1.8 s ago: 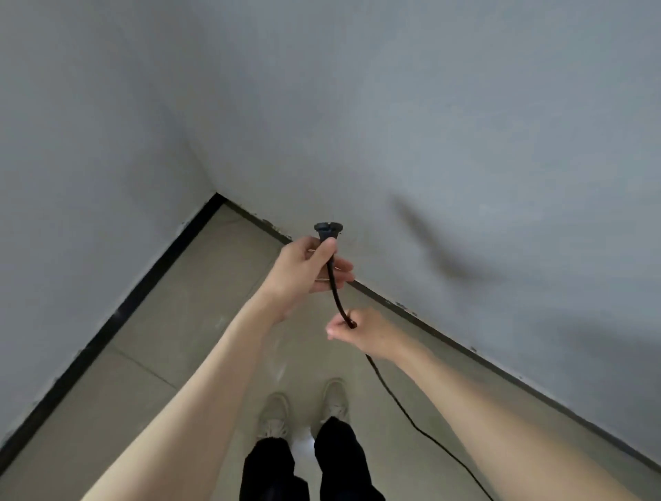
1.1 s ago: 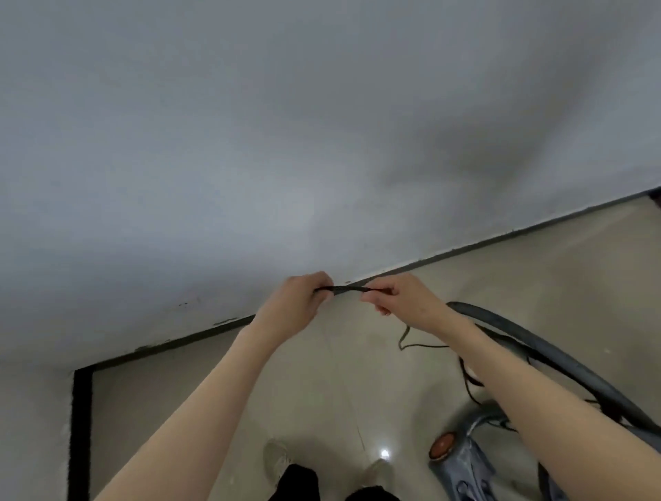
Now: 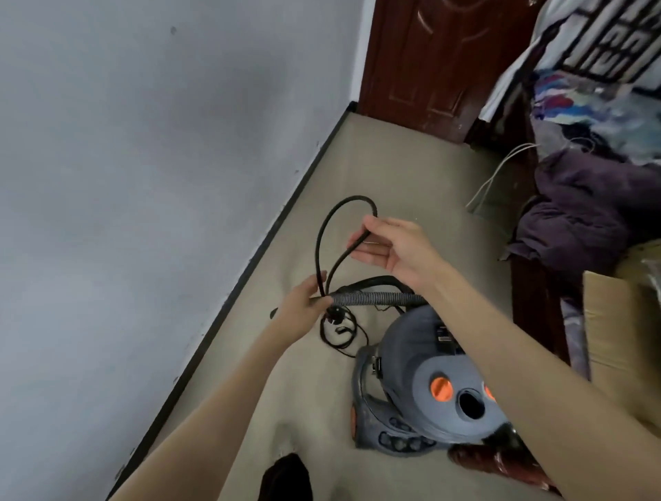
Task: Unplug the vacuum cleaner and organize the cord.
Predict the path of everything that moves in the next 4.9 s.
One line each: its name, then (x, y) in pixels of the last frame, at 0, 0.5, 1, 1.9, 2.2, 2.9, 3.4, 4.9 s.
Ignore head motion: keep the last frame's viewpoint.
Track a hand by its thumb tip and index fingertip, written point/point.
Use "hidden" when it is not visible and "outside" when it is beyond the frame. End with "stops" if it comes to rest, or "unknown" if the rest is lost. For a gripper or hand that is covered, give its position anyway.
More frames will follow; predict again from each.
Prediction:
black power cord with plug: (336, 263) (354, 253) (362, 269) (366, 311) (355, 316) (332, 316) (326, 328) (345, 317)
ribbed black vacuum hose: (367, 299) (367, 299) (367, 299) (349, 305) (340, 298) (341, 282) (330, 295) (314, 290)
left hand: (328, 300)/(327, 280) (360, 268)/(360, 275) (372, 270)/(372, 278) (331, 311)/(334, 294) (331, 302)/(327, 291) (332, 285)/(332, 274) (312, 302)/(315, 293) (329, 326)/(325, 321)
right hand: (361, 219)/(359, 228) (392, 290)/(394, 283) (366, 302)/(365, 309) (362, 332)/(358, 336) (353, 337)/(352, 345) (331, 364)/(331, 366) (327, 356)/(325, 358) (346, 338)/(343, 341)

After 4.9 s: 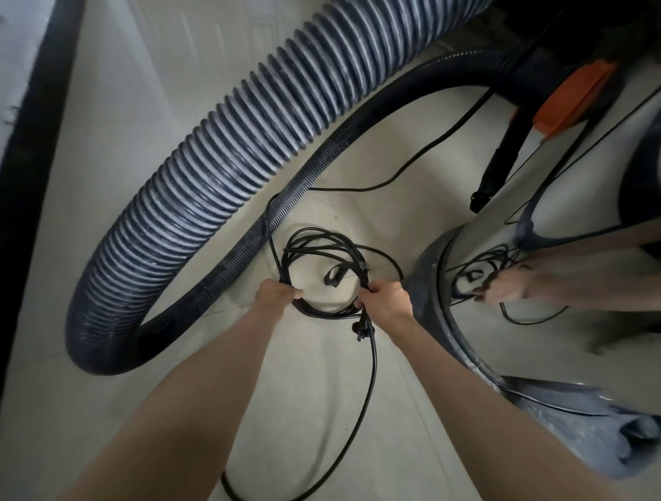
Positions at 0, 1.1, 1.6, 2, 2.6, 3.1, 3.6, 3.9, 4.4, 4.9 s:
black power cord with plug: (325, 253) (305, 314) (303, 329) (314, 316) (306, 346) (291, 362) (296, 386) (335, 346) (376, 287) (427, 245)
ribbed black vacuum hose: (207, 176) (207, 176) (207, 176) (207, 176) (207, 176) (207, 176) (207, 176) (207, 176) (342, 130) (344, 143)
left hand: (301, 295)/(284, 294) (255, 275)/(258, 284) (281, 318)/(290, 307) (274, 330)/(277, 326) (264, 338)/(285, 322) (200, 404)/(203, 399) (257, 367)/(267, 354) (294, 287)/(311, 259) (493, 29)/outside outside
right hand: (363, 292)/(358, 301) (365, 293)/(358, 300) (294, 355)/(305, 347) (302, 341)/(308, 341) (285, 320)/(284, 335) (266, 330)/(268, 341) (267, 347)/(270, 356) (314, 306)/(313, 314) (380, 221)/(371, 224) (445, 172)/(438, 170)

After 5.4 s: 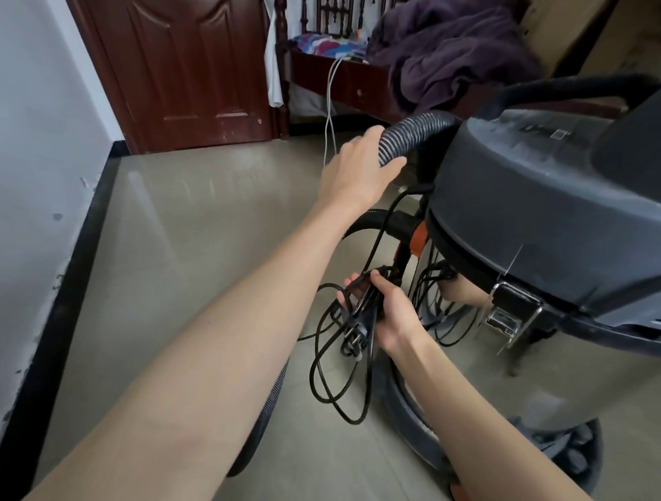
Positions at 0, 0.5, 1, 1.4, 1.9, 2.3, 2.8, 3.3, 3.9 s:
black power cord with plug: (359, 318) (350, 319) (329, 413) (330, 404) (312, 405) (297, 384) (284, 362) (291, 358) (298, 345)
ribbed black vacuum hose: (346, 212) (230, 340) outside outside outside outside (116, 375) (129, 399) (89, 425)
left hand: (403, 155)/(384, 135) (265, 207)/(254, 202) (193, 351)/(174, 348) (164, 421)/(142, 405) (155, 456)/(131, 438) (153, 387)/(143, 360) (213, 321)/(207, 296) (229, 345)/(221, 336) (208, 382)/(213, 363)
right hand: (364, 272)/(350, 275) (346, 280)/(340, 283) (319, 387)/(318, 395) (318, 365)/(316, 376) (291, 373)/(298, 374) (283, 346)/(286, 347) (274, 330)/(274, 332) (283, 330)/(286, 328) (284, 309)/(282, 309)

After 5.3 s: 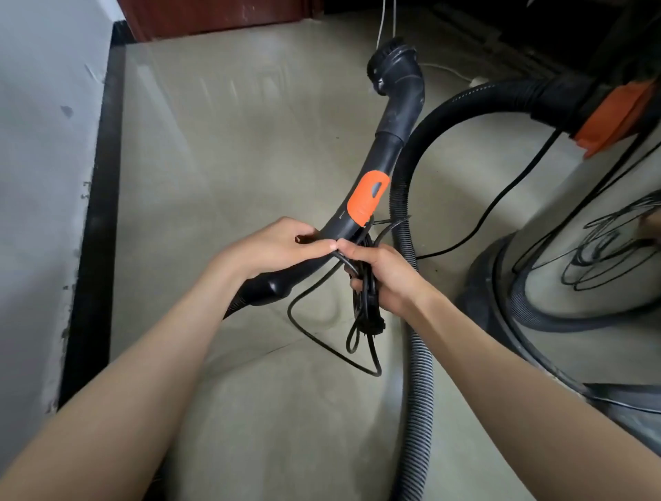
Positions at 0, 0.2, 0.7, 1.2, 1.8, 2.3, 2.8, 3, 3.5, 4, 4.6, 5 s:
black power cord with plug: (367, 294) (380, 296) (381, 243) hidden hidden hidden hidden hidden hidden hidden hidden hidden
ribbed black vacuum hose: (248, 294) (261, 297) (249, 284) outside hidden hidden hidden hidden hidden hidden hidden hidden
left hand: (336, 243)/(325, 257) (341, 245)/(332, 257) (342, 129)/(332, 162) outside unknown
right hand: (334, 245)/(336, 250) (342, 255)/(344, 259) (339, 239)/(345, 242) unknown

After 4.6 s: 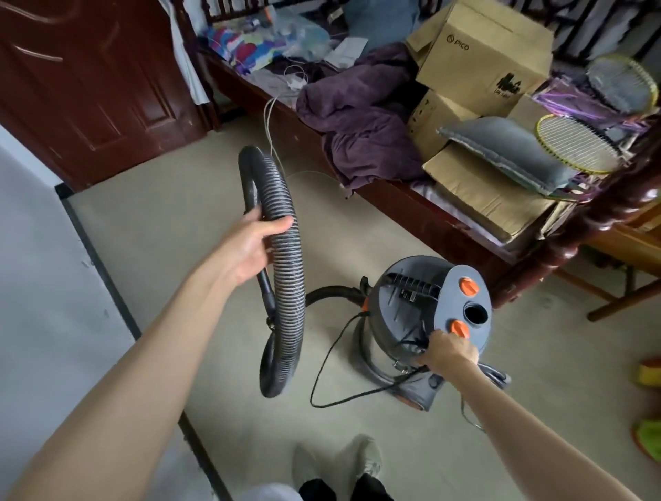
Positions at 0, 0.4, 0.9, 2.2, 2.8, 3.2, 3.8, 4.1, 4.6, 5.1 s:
black power cord with plug: (426, 367) (456, 340) (489, 276) (464, 287) (461, 284) (462, 286) (494, 310) (523, 334) (556, 347) (587, 352)
gray canister vacuum cleaner: (423, 320) (423, 320) (423, 320) (424, 302) (422, 297) (424, 300) (462, 332) (494, 360) (523, 374) (554, 380)
ribbed black vacuum hose: (287, 279) (308, 296) (346, 265) (361, 304) (364, 287) (361, 297) (387, 351) (419, 389) (473, 415) (516, 431)
left hand: (294, 223)/(293, 210) (340, 256)/(341, 237) (373, 239)/(365, 211) (371, 286)/(366, 273) (365, 287)/(366, 268) (368, 287)/(364, 270) (392, 338)/(384, 324) (417, 380)/(407, 361) (518, 363)/(526, 328) (557, 371)/(558, 342)
right hand: (412, 353)/(431, 345) (453, 325)/(462, 333) (467, 283)/(479, 280) (417, 302)/(438, 285) (413, 295)/(435, 281) (421, 300)/(434, 276) (450, 335)/(471, 307) (493, 352)/(502, 330) (515, 374)/(550, 365) (551, 385)/(575, 374)

